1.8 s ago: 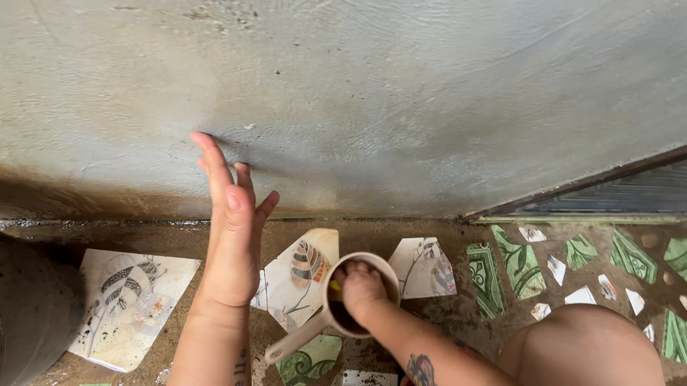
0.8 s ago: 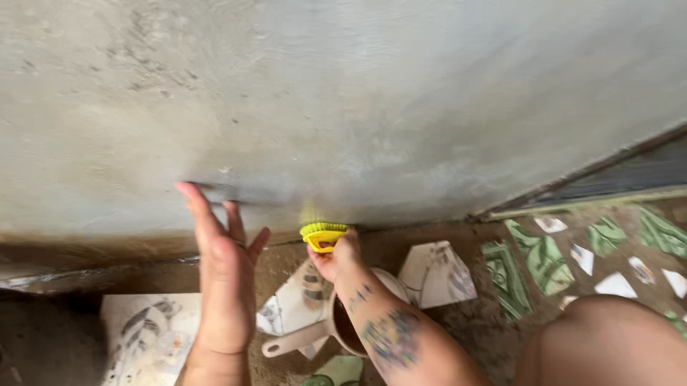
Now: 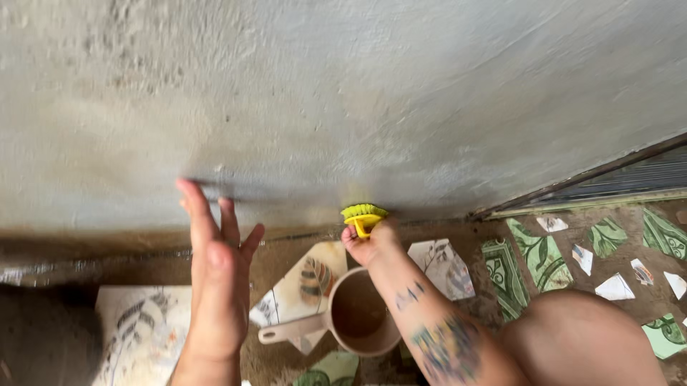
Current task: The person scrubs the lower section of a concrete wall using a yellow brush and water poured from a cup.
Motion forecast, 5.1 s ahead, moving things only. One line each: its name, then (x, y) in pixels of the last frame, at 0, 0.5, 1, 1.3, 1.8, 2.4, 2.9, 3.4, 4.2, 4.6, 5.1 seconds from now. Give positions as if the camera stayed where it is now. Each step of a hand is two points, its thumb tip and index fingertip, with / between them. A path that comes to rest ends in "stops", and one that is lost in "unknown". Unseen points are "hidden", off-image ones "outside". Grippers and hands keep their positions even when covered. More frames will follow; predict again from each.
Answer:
yellow scrub brush: (364, 218) (343, 213) (376, 199) (395, 209) (403, 215) (387, 204) (400, 205) (376, 230) (409, 220) (347, 258) (296, 306)
beige plastic dipper cup with long handle: (364, 311) (364, 311) (364, 311) (364, 311) (364, 311) (364, 311) (364, 311) (364, 311) (364, 311) (353, 318) (319, 305)
left hand: (210, 248)/(179, 177) (235, 232)/(169, 176) (268, 219)/(186, 173) (267, 231)/(203, 171) (273, 220)/(196, 161) (277, 226)/(196, 168) (290, 226)/(202, 169) (278, 228)/(199, 172) (283, 254)/(223, 198) (336, 373)/(309, 375) (251, 340)/(247, 339)
right hand: (372, 208)/(361, 207) (359, 214)/(341, 210) (397, 206)/(373, 202) (401, 208)/(388, 207) (422, 213)/(402, 214) (408, 209)/(387, 206) (429, 206)/(401, 201) (401, 222)/(381, 224) (414, 221)/(397, 218) (347, 225)/(327, 250) (313, 330)/(303, 294)

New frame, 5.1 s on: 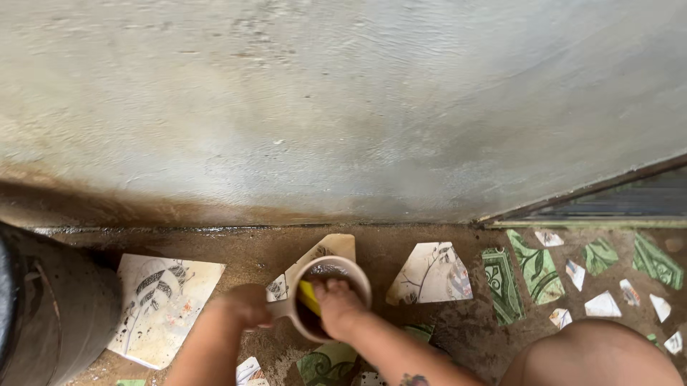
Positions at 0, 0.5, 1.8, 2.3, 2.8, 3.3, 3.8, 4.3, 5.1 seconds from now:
yellow scrub brush: (311, 296) (290, 218) (245, 230) (253, 234) (400, 240) (382, 227) (390, 212) (364, 221) (444, 214)
beige plastic dipper cup with long handle: (331, 298) (232, 308) (218, 310) stops
left hand: (270, 322)/(265, 322) (172, 321)/(164, 313) (39, 252)/(15, 278) (32, 255)/(6, 282) (34, 252)/(6, 280) (35, 251)/(5, 283) (44, 246)/(10, 282) (256, 185)/(148, 170) (278, 155)/(153, 168)
right hand: (326, 319)/(318, 286) (294, 238)/(284, 211) (272, 243)/(239, 244) (281, 244)/(246, 247) (410, 220)/(408, 223) (398, 220)/(382, 218) (397, 206)/(382, 204) (381, 217)/(359, 218) (457, 215)/(436, 200)

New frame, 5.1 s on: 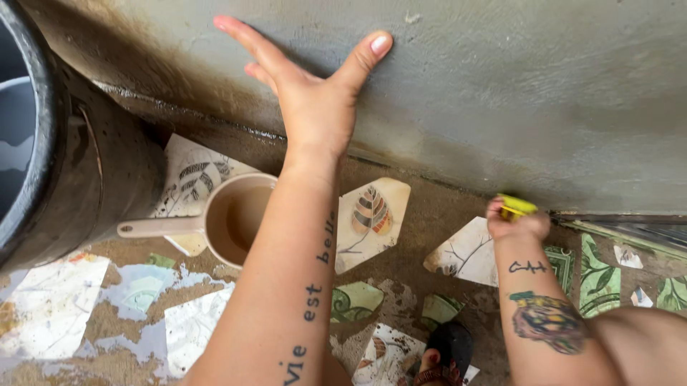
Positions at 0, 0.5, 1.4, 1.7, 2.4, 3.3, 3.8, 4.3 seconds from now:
yellow scrub brush: (516, 206) (496, 211) (426, 187) (499, 201) (420, 186) (533, 213) (486, 203) (468, 200)
left hand: (381, 47)/(224, 23) (375, 46)/(226, 26) (375, 48)/(217, 27) (372, 47)/(215, 29) (376, 44)/(218, 24) (375, 48)/(215, 28) (368, 47)/(208, 27) (372, 45)/(214, 26)
right hand: (533, 211)/(512, 187) (512, 217)/(491, 197) (444, 190)/(426, 183) (512, 208)/(484, 194) (440, 184)/(417, 176) (547, 220)/(526, 203) (497, 194)/(476, 187) (491, 209)/(460, 196)

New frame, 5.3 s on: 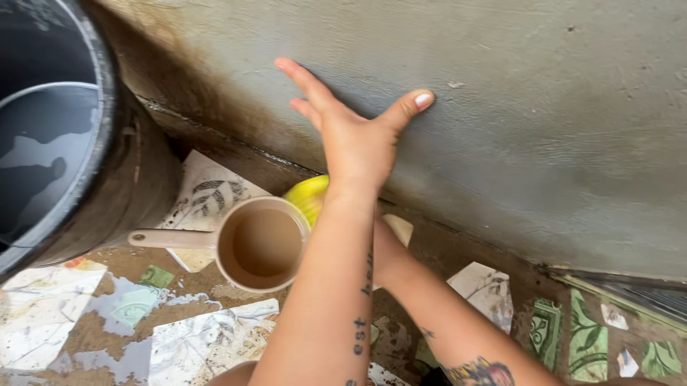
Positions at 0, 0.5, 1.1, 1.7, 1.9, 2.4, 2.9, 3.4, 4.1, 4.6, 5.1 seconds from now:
yellow scrub brush: (309, 197) (297, 250) (484, 221) (481, 239) (490, 235) (511, 234) (512, 243) (505, 250) (530, 249) (546, 262) (512, 249)
beige plastic dipper cup with long handle: (263, 243) (292, 251) (389, 264) stops
left hand: (430, 96)/(279, 64) (431, 90)/(279, 57) (421, 101)/(279, 70) (427, 98)/(284, 63) (424, 93)/(282, 61) (417, 95)/(280, 65) (418, 95)/(279, 64) (415, 95)/(279, 65) (414, 97)/(276, 65) (419, 99)/(278, 66) (420, 101)/(279, 68)
right hand: (335, 219)/(335, 202) (289, 253)/(290, 230) (492, 219)/(475, 210) (489, 236)/(471, 229) (496, 238)/(472, 231) (515, 242)/(490, 236) (515, 244)/(493, 237) (506, 245)/(485, 244) (551, 262)/(520, 242) (574, 270)/(547, 270) (533, 249)/(506, 239)

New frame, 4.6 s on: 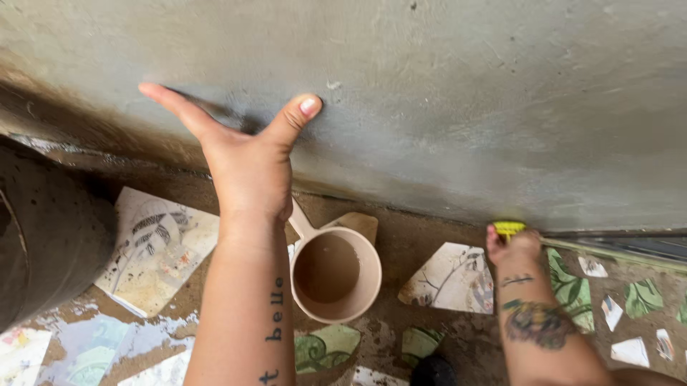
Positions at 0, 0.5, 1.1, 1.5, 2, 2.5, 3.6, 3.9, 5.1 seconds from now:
yellow scrub brush: (508, 228) (473, 222) (371, 235) (319, 255) (410, 190) (394, 202) (340, 211) (363, 203) (341, 206)
beige plastic dipper cup with long handle: (335, 274) (335, 274) (335, 274) (337, 274) (320, 293) stops
left hand: (313, 102)/(148, 91) (316, 104)/(150, 93) (314, 100)/(140, 94) (307, 98)/(131, 93) (306, 101)/(125, 93) (310, 105)/(121, 98) (297, 100)/(108, 97) (291, 99)/(103, 94) (299, 105)/(107, 99)
right hand: (534, 231)/(510, 236) (493, 218)/(466, 213) (393, 227)/(375, 236) (315, 298)/(318, 273) (415, 192)/(405, 187) (397, 205)/(377, 202) (341, 204)/(331, 205) (366, 208)/(349, 208) (349, 203)/(337, 202)

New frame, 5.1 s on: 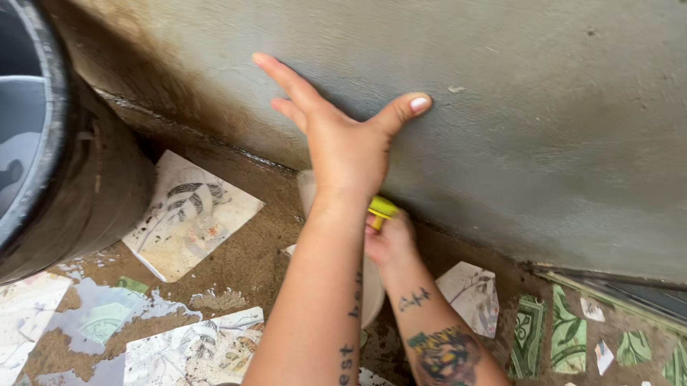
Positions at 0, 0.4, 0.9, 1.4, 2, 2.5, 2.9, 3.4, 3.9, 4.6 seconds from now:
yellow scrub brush: (381, 209) (452, 244) (503, 260) (457, 238) (356, 233) (343, 274) (339, 277) (498, 244) (552, 257) (653, 234)
beige plastic dipper cup with long handle: (368, 292) (368, 292) (368, 292) (368, 292) (368, 292) (345, 284) (338, 279) (366, 267) stops
left hand: (424, 108)/(258, 71) (420, 107)/(256, 72) (422, 104)/(258, 68) (419, 104)/(268, 68) (422, 106)/(278, 64) (394, 113)/(286, 54) (382, 115)/(297, 52) (377, 125)/(299, 48) (590, 192)/(678, 170) (659, 205)/outside
right hand: (389, 207)/(379, 204) (457, 238)/(448, 232) (495, 254)/(482, 250) (464, 234)/(459, 230) (358, 240)/(353, 239) (341, 315)/(338, 293) (339, 317)/(336, 306) (519, 252)/(503, 243) (575, 241)/(559, 230) (660, 252)/(652, 231)

